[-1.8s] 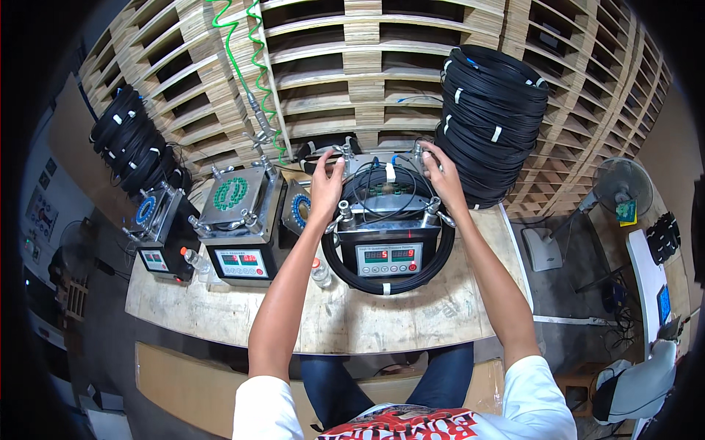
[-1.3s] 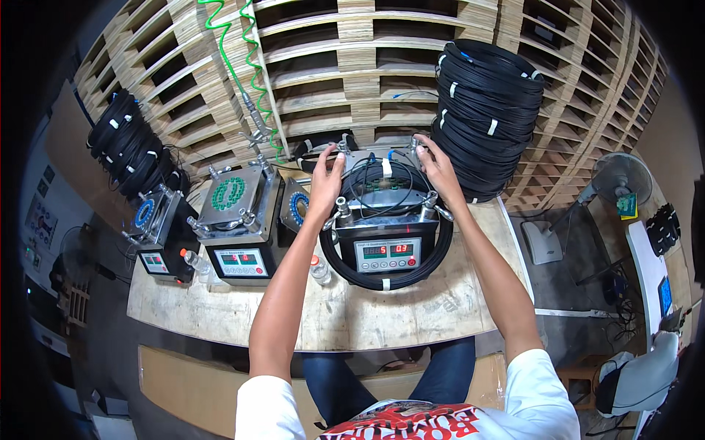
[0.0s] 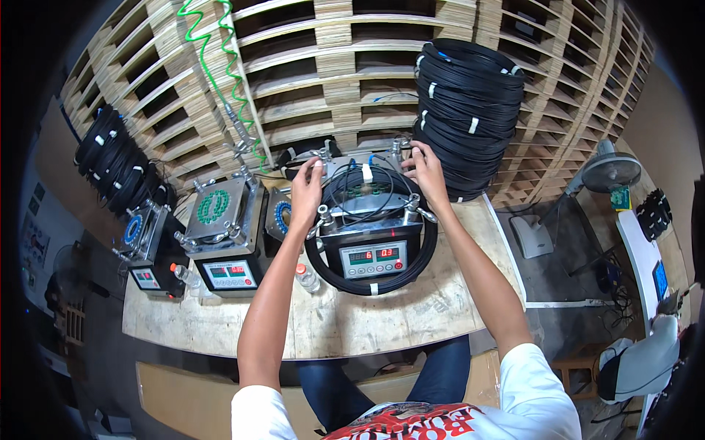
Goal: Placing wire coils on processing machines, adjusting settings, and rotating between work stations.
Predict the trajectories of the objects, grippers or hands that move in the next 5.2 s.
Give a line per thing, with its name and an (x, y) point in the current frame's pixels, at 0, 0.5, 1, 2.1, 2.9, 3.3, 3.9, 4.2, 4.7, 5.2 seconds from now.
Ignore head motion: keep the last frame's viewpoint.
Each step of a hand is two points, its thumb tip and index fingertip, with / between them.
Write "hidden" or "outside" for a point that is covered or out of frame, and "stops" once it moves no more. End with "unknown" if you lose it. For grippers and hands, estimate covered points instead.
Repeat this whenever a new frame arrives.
left hand: (318, 163)/(318, 159) (321, 169)/(319, 162) (322, 174)/(321, 164) (315, 150)/(322, 153) (316, 143)/(332, 152) (318, 230)/(313, 214) (310, 215)/(303, 214) (350, 229)/(338, 225) (348, 225)/(316, 202) (352, 227)/(321, 190)
right hand: (412, 149)/(408, 145) (404, 136)/(406, 148) (408, 138)/(405, 139) (418, 178)/(412, 166) (426, 178)/(419, 166) (428, 178)/(419, 168) (434, 192)/(426, 181) (435, 195)/(433, 185) (428, 213)/(432, 212) (397, 230)/(400, 231)

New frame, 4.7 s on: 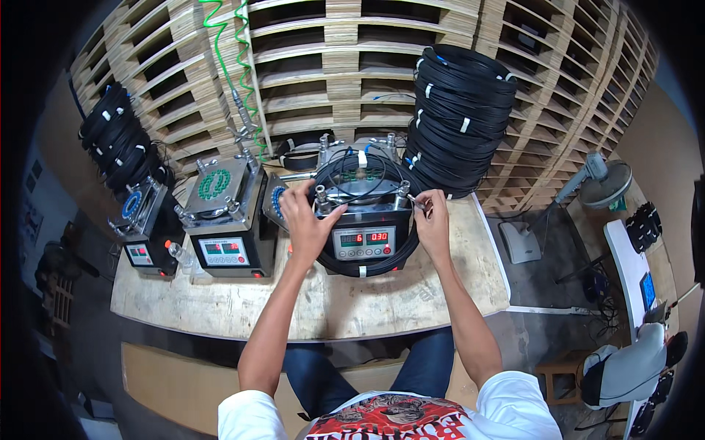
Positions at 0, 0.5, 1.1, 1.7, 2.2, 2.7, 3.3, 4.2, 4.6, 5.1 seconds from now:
left hand: (341, 207)/(313, 184) (345, 210)/(318, 173) (345, 211)/(317, 176) (341, 209)/(315, 172) (348, 151)/(345, 149) (344, 151)/(344, 150) (318, 204)/(316, 206) (291, 202)/(297, 187) (305, 213)/(303, 193) (310, 215)/(301, 188)
right hand: (417, 201)/(421, 201) (387, 215)/(390, 217) (372, 158)/(372, 147) (373, 147)/(378, 143) (385, 154)/(390, 155) (384, 151)/(389, 153) (390, 192)/(386, 190) (434, 189)/(426, 176) (428, 199)/(425, 184) (417, 205)/(423, 184)

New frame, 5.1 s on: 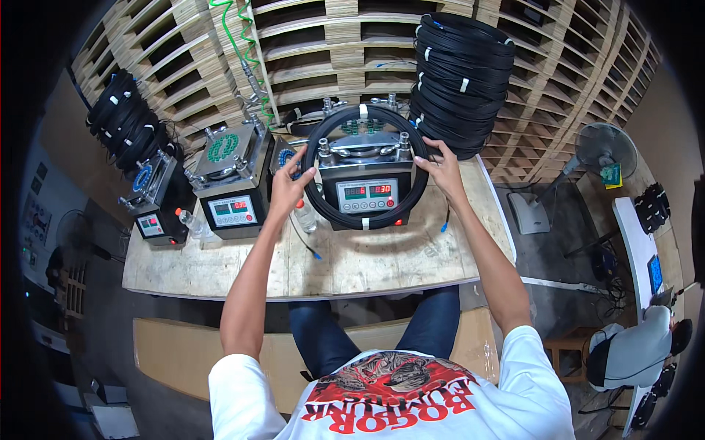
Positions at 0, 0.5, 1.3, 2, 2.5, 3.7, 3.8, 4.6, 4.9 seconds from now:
black cable coil with blue connectors: (365, 167) (368, 258) (371, 280) stops
square metal fixture plate with green sockets: (362, 130) (362, 130) (362, 130) (361, 110) (340, 93) (323, 89) stops
metal spray gun on green coiled hose: (254, 89) (254, 89) (254, 89) (254, 89) (254, 89) (259, 88) (260, 88) (381, 91) (383, 105)
left hand: (317, 169)/(308, 145) (309, 261)/(303, 229) (324, 269)/(317, 252) (336, 120)/(332, 116) (329, 125)/(324, 130) (268, 73)/(262, 66) (269, 74)/(263, 68) (371, 78)/(386, 77) (323, 91)/(324, 88)
right hand: (420, 159)/(425, 140) (427, 250)/(432, 226) (424, 247)/(429, 234) (391, 105)/(394, 111) (345, 75)/(347, 81) (406, 122)/(396, 109) (407, 122)/(397, 109) (359, 103)/(355, 99) (375, 101)/(368, 92)

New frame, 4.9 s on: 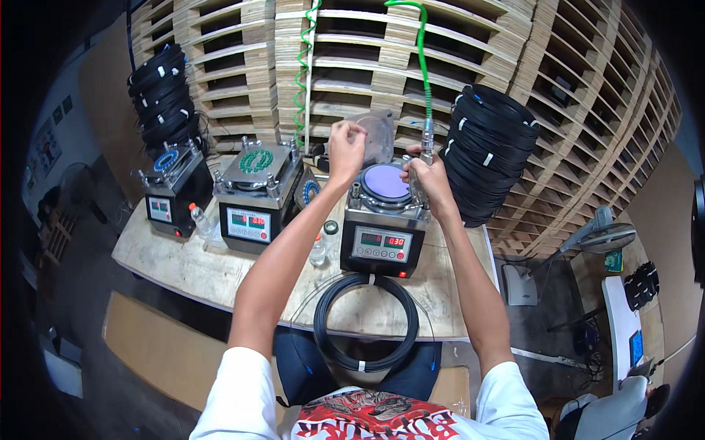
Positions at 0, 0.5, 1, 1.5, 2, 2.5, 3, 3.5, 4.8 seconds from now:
metal spray gun on green coiled hose: (422, 168) (425, 164) (408, 168) (406, 144) (431, 155) (456, 170) (452, 173) (426, 159) (454, 179)
purple polishing disc: (387, 181) (387, 181) (387, 181) (387, 181) (387, 181) (395, 183) (395, 176) (383, 150) (391, 183)
left hand: (366, 139)/(368, 136) (363, 166)/(357, 159) (354, 168)/(344, 159) (354, 174)/(353, 160) (357, 173)/(355, 158) (375, 191)/(386, 180) (380, 193)/(401, 190) (369, 159)/(371, 143) (390, 197)/(392, 191)
right hand: (412, 161)/(407, 151) (413, 172)/(411, 164) (399, 170)/(397, 161) (398, 136)/(399, 131) (423, 150)/(421, 146) (442, 174)/(440, 172) (436, 175)/(434, 176) (412, 161)/(410, 162) (445, 174)/(447, 162)

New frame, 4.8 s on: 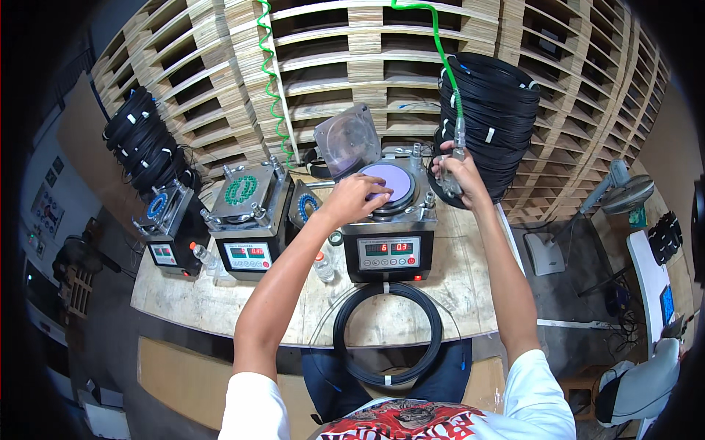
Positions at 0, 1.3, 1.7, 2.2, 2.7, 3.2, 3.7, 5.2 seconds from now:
metal spray gun on green coiled hose: (454, 165) (323, 132) (274, 125) (265, 148) (276, 130) stops
small clear bottle with orange cap: (324, 267) (324, 267) (324, 267) (324, 267) (323, 263) (315, 162) (409, 174) (398, 161)
left hand: (386, 200)/(388, 192) (289, 86)/(302, 82) (269, 89)/(272, 93) (270, 111)/(267, 104) (334, 267)/(319, 241) (334, 173)/(318, 156) (338, 154)/(332, 152) (342, 168)/(336, 153)
right hand: (442, 161)/(443, 147) (402, 165)/(407, 154) (417, 169)/(418, 155) (422, 168)/(421, 155) (420, 167)/(420, 154) (386, 172)/(386, 150) (424, 181)/(412, 154) (406, 178)/(404, 155)

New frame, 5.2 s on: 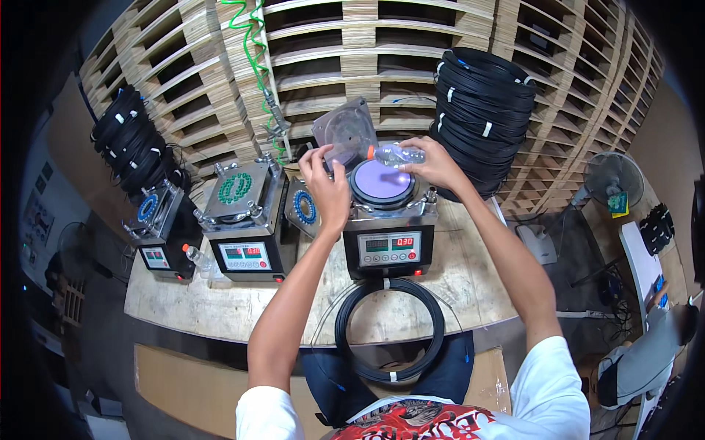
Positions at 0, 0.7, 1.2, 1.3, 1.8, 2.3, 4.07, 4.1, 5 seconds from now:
square metal fixture plate with green sockets: (345, 131) (345, 131) (345, 131) (345, 131) (341, 139) (385, 140) (381, 175) stops
small clear bottle with orange cap: (395, 155) (301, 237) (314, 260) stops
left hand: (337, 163)/(331, 148) (316, 234)/(296, 227) (328, 260)/(309, 249) (327, 252)/(306, 241) (339, 159)/(335, 157) (363, 164)/(370, 132) (357, 140)/(352, 137) (360, 142)/(354, 141) (361, 213)/(347, 161)
right hand: (402, 172)/(399, 149) (397, 149)/(396, 139) (412, 148)/(408, 144) (413, 149)/(408, 145) (405, 153)/(403, 150) (411, 129)/(407, 135) (396, 146)/(396, 143) (396, 147)/(396, 144) (407, 204)/(407, 161)

